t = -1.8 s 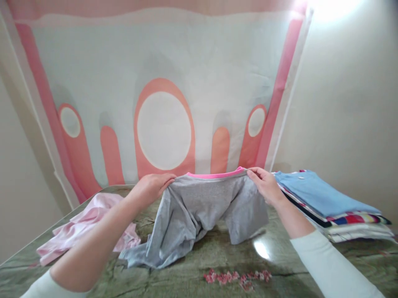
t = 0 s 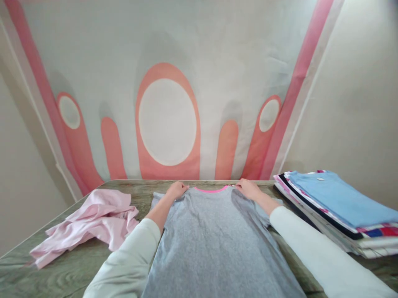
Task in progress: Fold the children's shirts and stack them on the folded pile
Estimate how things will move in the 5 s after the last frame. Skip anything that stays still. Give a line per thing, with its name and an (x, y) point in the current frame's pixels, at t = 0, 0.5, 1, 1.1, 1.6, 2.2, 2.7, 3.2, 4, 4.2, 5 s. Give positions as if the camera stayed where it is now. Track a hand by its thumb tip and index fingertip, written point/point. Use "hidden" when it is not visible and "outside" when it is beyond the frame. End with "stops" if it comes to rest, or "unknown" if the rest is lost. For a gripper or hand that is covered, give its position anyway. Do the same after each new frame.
gray T-shirt with pink collar: (218, 240) (217, 234) (217, 234) (217, 234) (216, 232) (219, 233) (219, 235) (217, 240) (214, 239) (213, 237) (212, 233)
left hand: (189, 187)/(184, 193) (191, 186)/(192, 186) (188, 185)/(184, 189) (187, 187)/(183, 191) (183, 188)/(183, 186) (223, 206)/(220, 195) unknown
right hand: (237, 187)/(237, 190) (232, 187)/(233, 188) (233, 185)/(234, 184) (234, 186)/(236, 185) (241, 185)/(240, 185) (248, 189)/(247, 188) (247, 193)/(246, 187) (261, 200)/(259, 195) (272, 192)/(268, 186) (272, 195)/(266, 192) (243, 186)/(241, 187)

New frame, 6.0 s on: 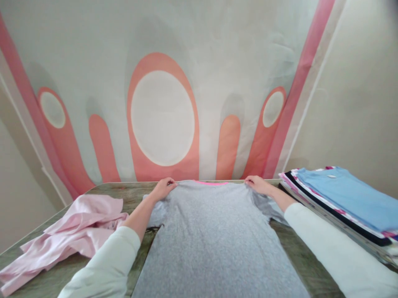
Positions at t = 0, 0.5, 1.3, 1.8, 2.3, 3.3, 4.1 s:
gray T-shirt with pink collar: (215, 236) (223, 234) (217, 235) (217, 236) (216, 237) (219, 241) (220, 241)
left hand: (176, 185)/(176, 187) (218, 185)/(222, 182) (234, 176)/(231, 177) (233, 177)/(231, 176) (252, 201)/(247, 194) (219, 189)/(216, 187) (213, 183)/(215, 179)
right hand: (245, 183)/(244, 185) (243, 186)/(240, 185) (251, 181)/(251, 184) (257, 182)/(264, 188) (248, 186)/(244, 188) (230, 193)/(228, 187) unknown

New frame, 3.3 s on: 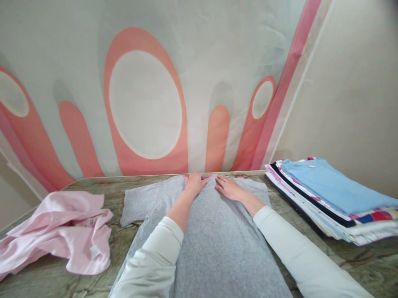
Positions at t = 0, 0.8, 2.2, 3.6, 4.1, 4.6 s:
gray T-shirt with pink collar: (205, 232) (206, 232) (205, 232) (207, 240) (208, 239) (207, 245)
left hand: (207, 182)/(204, 180) (200, 176)/(203, 172) (173, 178)/(174, 175) (210, 196)/(208, 186) (210, 195)/(207, 185) (222, 222)/(219, 205)

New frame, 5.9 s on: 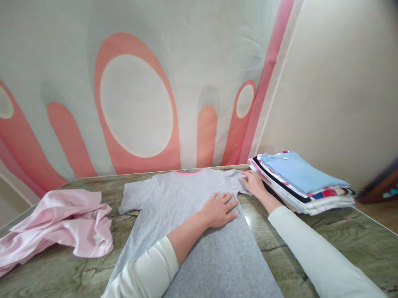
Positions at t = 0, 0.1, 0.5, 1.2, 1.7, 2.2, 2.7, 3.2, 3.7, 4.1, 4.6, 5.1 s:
gray T-shirt with pink collar: (196, 227) (196, 227) (196, 230) (199, 231) (198, 230) (201, 235) (200, 236) (197, 236) (192, 237) (192, 233) stops
left hand: (238, 215)/(239, 203) (238, 215)/(240, 203) (238, 216)/(239, 203) (255, 248)/(250, 219) (241, 237)/(244, 220) (215, 201)/(212, 189) (215, 199)/(211, 187) (155, 194)/(153, 187) (139, 200)/(124, 192) (128, 190)/(126, 182) (130, 213)/(136, 189) (131, 209)/(138, 196)
right hand: (243, 177)/(240, 174) (237, 179)/(234, 175) (229, 187)/(227, 178) (235, 185)/(236, 177) (237, 184)/(234, 179) (232, 193)/(231, 181) (250, 231)/(244, 209) (251, 233)/(245, 211) (199, 246)/(191, 221) (178, 198)/(181, 187) (180, 197)/(182, 186) (146, 235)/(138, 237)

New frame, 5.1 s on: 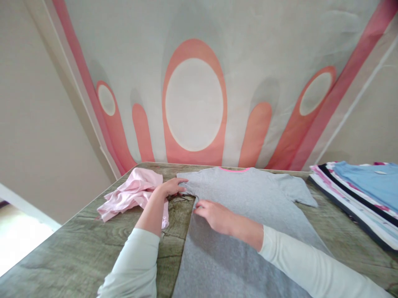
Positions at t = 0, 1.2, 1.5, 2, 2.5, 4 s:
gray T-shirt with pink collar: (239, 227) (238, 223) (236, 220) (241, 215) (245, 216) (244, 218)
left hand: (186, 191)/(189, 182) (212, 190)/(211, 181) (212, 185)/(207, 177) (222, 179)/(217, 171) (272, 195)/(267, 184) (290, 190)/(287, 185)
right hand: (202, 216)/(195, 215) (228, 191)/(228, 181) (251, 183)/(254, 175) (269, 184)/(272, 177) (302, 184)/(306, 178) (298, 178)/(300, 173)

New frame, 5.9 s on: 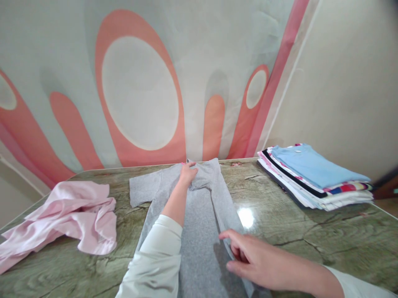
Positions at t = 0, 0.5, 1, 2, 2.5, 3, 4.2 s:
left hand: (197, 170)/(197, 163) (193, 172)/(193, 165) (196, 174)/(195, 168) (222, 183)/(222, 175) (226, 179)/(220, 170) (223, 169)/(220, 163) (202, 193)/(204, 189)
right hand: (233, 268)/(220, 243) (236, 281)/(224, 255) outside/(240, 289) (220, 212)/(218, 193) unknown

